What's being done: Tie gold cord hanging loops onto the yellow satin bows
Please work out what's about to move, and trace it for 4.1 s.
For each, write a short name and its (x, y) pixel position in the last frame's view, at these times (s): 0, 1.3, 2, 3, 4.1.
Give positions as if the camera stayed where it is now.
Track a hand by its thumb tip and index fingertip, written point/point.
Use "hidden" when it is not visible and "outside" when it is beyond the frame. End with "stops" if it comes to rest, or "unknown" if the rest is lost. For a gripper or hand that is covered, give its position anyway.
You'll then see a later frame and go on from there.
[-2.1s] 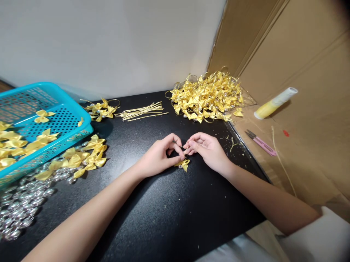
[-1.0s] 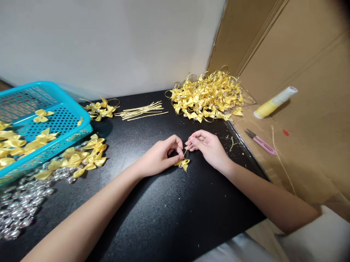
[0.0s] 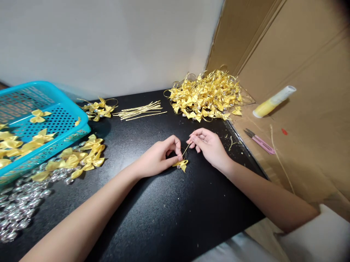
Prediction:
yellow satin bow with bell and gold loop: (183, 164) (182, 168) (185, 166) (189, 167) (186, 167)
pink thread snips: (260, 141) (260, 141) (260, 141) (259, 142) (199, 167)
left hand: (183, 158)/(179, 154) (183, 161)/(177, 155) (183, 160)/(175, 155) (188, 167)/(192, 165) (187, 168)/(193, 164)
right hand: (189, 135)/(191, 138) (193, 132)/(195, 135) (195, 128)/(199, 131) (256, 142)/(260, 143) (206, 166)/(209, 171)

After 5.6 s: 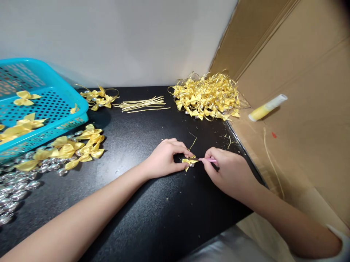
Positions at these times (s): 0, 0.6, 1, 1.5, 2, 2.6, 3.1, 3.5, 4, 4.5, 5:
yellow satin bow with bell and gold loop: (190, 162) (190, 162) (188, 163) (188, 151) (186, 146) (187, 145) (187, 147) (186, 149) (186, 145) stops
pink thread snips: (207, 160) (253, 140) stops
thin gold cord piece: (193, 143) (183, 138) (180, 135) stops
left hand: (190, 165)/(194, 160) (176, 141)/(172, 146) (176, 139)/(171, 148) (188, 148)/(182, 161) (183, 149)/(179, 156) (183, 149)/(178, 154) (183, 148)/(180, 153) (181, 145)/(180, 147) (183, 147)/(180, 153) (181, 145)/(178, 151) (184, 147)/(180, 154)
right hand: (207, 160)/(208, 165) (251, 139)/(252, 139) (188, 152)/(195, 158) (190, 142)/(190, 149) (192, 148)/(191, 147) (190, 146)/(190, 149) (190, 148)/(192, 150) (190, 150)/(193, 155) (190, 147)/(192, 154) (192, 144)/(194, 151) (190, 146)/(192, 153)

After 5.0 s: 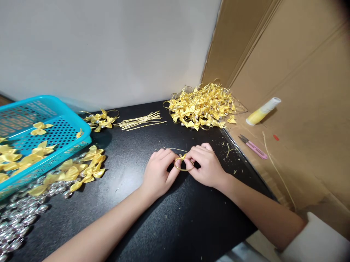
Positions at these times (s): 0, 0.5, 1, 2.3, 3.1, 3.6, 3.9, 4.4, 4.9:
yellow satin bow with bell and gold loop: (183, 158) (181, 159) (181, 162) (184, 162) (184, 159) (183, 158) (183, 157) (183, 158) (187, 168)
left hand: (180, 160)/(178, 167) (179, 159)/(178, 170) (181, 161)/(178, 173) (182, 163)/(179, 172) (181, 160)/(180, 170) (177, 157)/(175, 167) (183, 162)/(182, 163) (181, 159)/(185, 166) (178, 160)/(180, 151)
right hand: (186, 159)/(189, 165) (188, 157)/(189, 163) (186, 159)/(188, 168) (189, 160)/(193, 167) (190, 155)/(192, 167) (186, 156)/(187, 150) (186, 155)/(188, 150) (187, 155)/(188, 153) (193, 160)/(186, 163)

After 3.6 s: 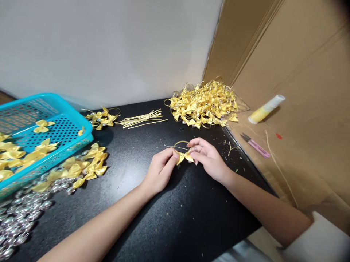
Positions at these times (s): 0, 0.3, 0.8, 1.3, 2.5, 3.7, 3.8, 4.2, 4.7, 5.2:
yellow satin bow with bell and gold loop: (184, 156) (184, 155) (185, 156) (189, 166) (190, 138) (188, 167) stops
left hand: (178, 155)/(177, 165) (184, 160)/(183, 161) (182, 157)/(186, 164) (179, 158)/(182, 149) (179, 152)/(177, 147) (180, 165)/(185, 158) (179, 166)/(185, 160) (174, 158)/(176, 163) (184, 166)/(182, 165) (184, 167)/(183, 163)
right hand: (188, 154)/(189, 148) (188, 153)/(189, 148) (188, 153)/(190, 151) (195, 158)/(188, 161) (193, 136)/(192, 135) (192, 162)/(192, 164) (192, 163)/(192, 165) stops

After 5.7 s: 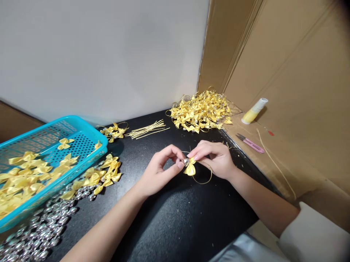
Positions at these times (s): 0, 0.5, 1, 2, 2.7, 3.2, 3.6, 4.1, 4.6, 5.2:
left hand: (184, 163)/(182, 164) (186, 167)/(186, 165) (187, 165)/(186, 161) (186, 164)/(190, 165) (187, 168)/(186, 166) (186, 170)/(184, 165) (187, 169)/(186, 166) (187, 168)/(185, 162) (187, 161)/(182, 160) (187, 169)/(181, 156)

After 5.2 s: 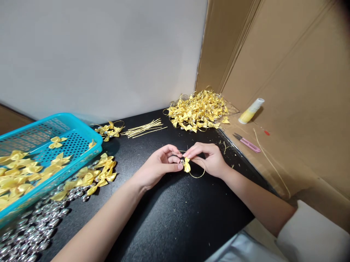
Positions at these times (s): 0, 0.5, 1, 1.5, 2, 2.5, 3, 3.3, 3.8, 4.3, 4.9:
yellow satin bow with bell and gold loop: (186, 164) (186, 165) (187, 164) (187, 164) (187, 162) (184, 164) (184, 161) (184, 161) (188, 161) (187, 161) (182, 156)
left hand: (184, 168)/(177, 156) (183, 157)/(184, 163) (185, 166)/(179, 161) (180, 159)/(179, 154) (185, 165)/(182, 162) (176, 160)/(181, 161) (180, 161)/(181, 163) (179, 162)/(181, 154) (176, 166)/(187, 165) (184, 167)/(187, 163) (180, 155)/(177, 158)

